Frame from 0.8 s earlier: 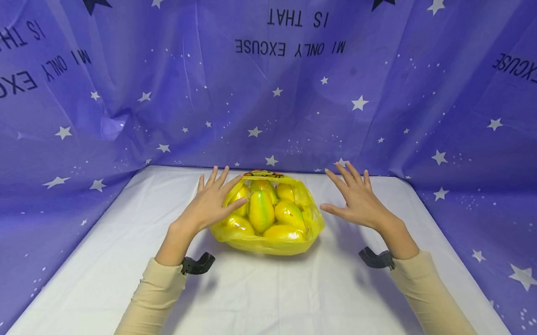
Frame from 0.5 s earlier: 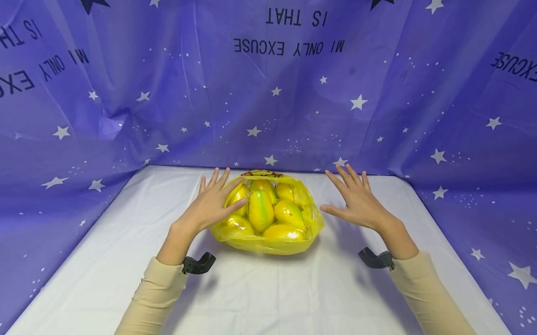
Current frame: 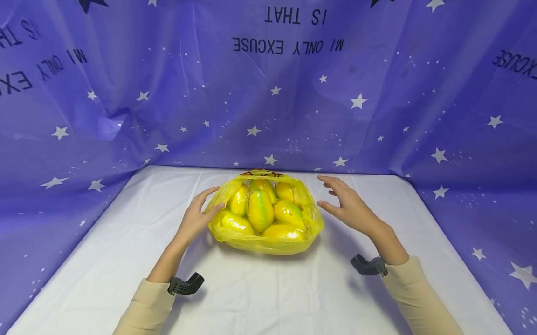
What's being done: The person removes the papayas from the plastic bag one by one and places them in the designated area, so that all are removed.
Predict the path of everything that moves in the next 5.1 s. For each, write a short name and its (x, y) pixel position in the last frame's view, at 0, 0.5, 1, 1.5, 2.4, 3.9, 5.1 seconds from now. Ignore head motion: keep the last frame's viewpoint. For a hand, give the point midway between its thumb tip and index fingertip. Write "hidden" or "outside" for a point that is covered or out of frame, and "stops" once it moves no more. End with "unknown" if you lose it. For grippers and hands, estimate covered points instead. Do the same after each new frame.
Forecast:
yellow-green papaya in clear wrap: (289, 214) (289, 214) (289, 214) (288, 213) (287, 212) (286, 205) (287, 198)
left hand: (219, 195) (230, 210) stops
right hand: (317, 191) (296, 205) (289, 210) (287, 212) (284, 213) (284, 205) (288, 191)

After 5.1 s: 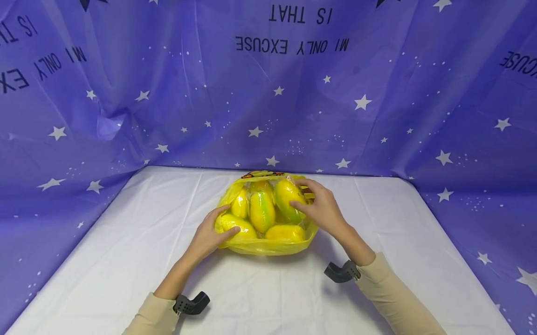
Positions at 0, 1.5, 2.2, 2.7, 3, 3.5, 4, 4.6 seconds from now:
yellow-green papaya in clear wrap: (290, 200) (331, 180) (343, 189) (347, 192) (345, 196) (342, 200) stops
right hand: (291, 193) (338, 173) (353, 180) (358, 183) (355, 187) (351, 192) stops

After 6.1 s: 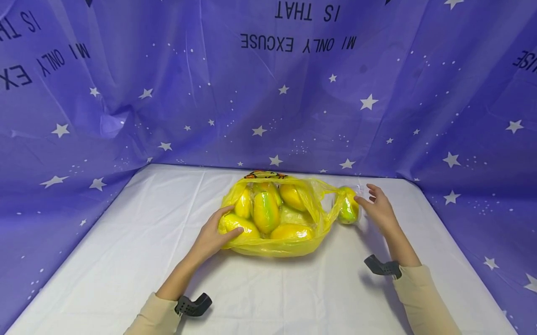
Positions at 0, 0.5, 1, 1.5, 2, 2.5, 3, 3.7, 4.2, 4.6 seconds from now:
yellow papaya in clear wrap: (292, 234) (292, 234) (292, 234) (292, 234) (292, 234) (290, 235) (289, 239) (292, 232) (298, 215) (307, 207)
right hand: (362, 190) (358, 184) (348, 182) (317, 201) (295, 220) (289, 232) (287, 239) (289, 231) (296, 213) (309, 204)

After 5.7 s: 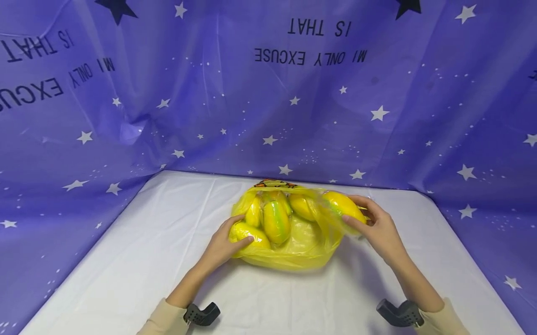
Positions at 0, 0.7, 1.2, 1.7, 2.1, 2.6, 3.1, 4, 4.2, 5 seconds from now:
yellow papaya in clear wrap: (343, 210) (362, 206) (373, 203) (384, 205) (392, 207) (393, 209) (392, 213) (387, 219) stops
right hand: (345, 207) (366, 202) (378, 199) (392, 199) (400, 202) (400, 204) (400, 209) (394, 215) stops

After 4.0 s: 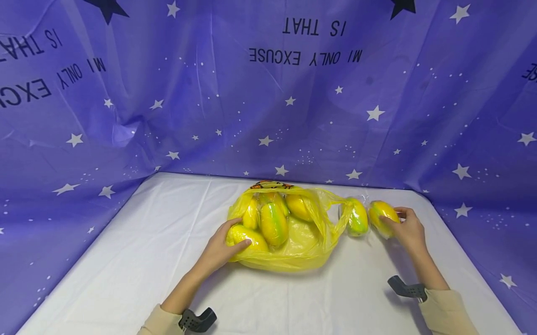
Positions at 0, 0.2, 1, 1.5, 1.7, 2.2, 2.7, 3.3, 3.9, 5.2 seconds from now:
right hand: (391, 214) (390, 215) (393, 214) (388, 207) (384, 203) (369, 194) (340, 195) (298, 214) (280, 221) (272, 222)

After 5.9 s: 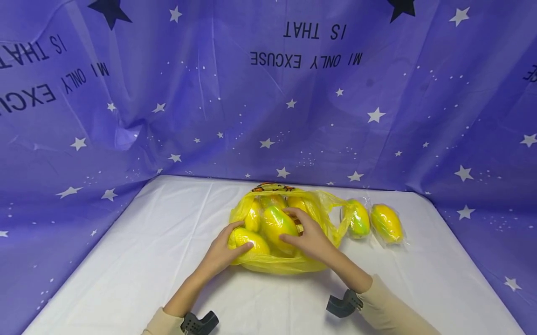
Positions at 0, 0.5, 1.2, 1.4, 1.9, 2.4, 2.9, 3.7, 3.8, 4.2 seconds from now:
green-striped papaya in clear wrap: (279, 229) (289, 225) (308, 219) (315, 216) (329, 213) (345, 210) (357, 210) (375, 209) (378, 208) (389, 207)
right hand: (279, 223) (288, 221) (307, 215) (315, 211) (331, 208) (346, 205) (358, 204) (379, 201) (382, 201) (393, 200)

